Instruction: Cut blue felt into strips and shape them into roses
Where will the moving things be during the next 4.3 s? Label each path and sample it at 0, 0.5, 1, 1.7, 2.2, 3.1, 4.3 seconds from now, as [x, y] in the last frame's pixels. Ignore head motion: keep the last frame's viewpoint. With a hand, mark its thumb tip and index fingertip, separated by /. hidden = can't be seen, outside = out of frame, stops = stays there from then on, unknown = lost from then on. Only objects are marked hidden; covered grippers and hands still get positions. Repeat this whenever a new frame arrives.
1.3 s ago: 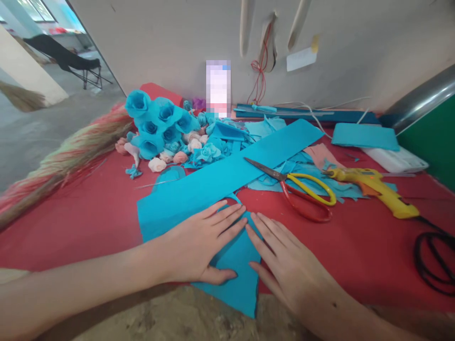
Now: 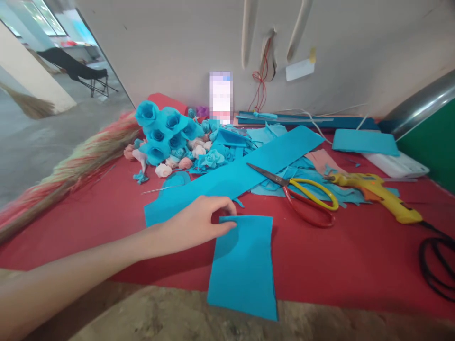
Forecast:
small rectangular blue felt piece: [244, 263] [247, 256] [260, 227] [290, 241] [302, 229] [277, 180] [298, 223]
left hand: [237, 225]/[235, 223] [247, 221]/[236, 211] [248, 200]/[240, 194] [263, 209]/[270, 232] [280, 195]/[263, 207] [266, 177]/[261, 188] [261, 195]/[271, 217]

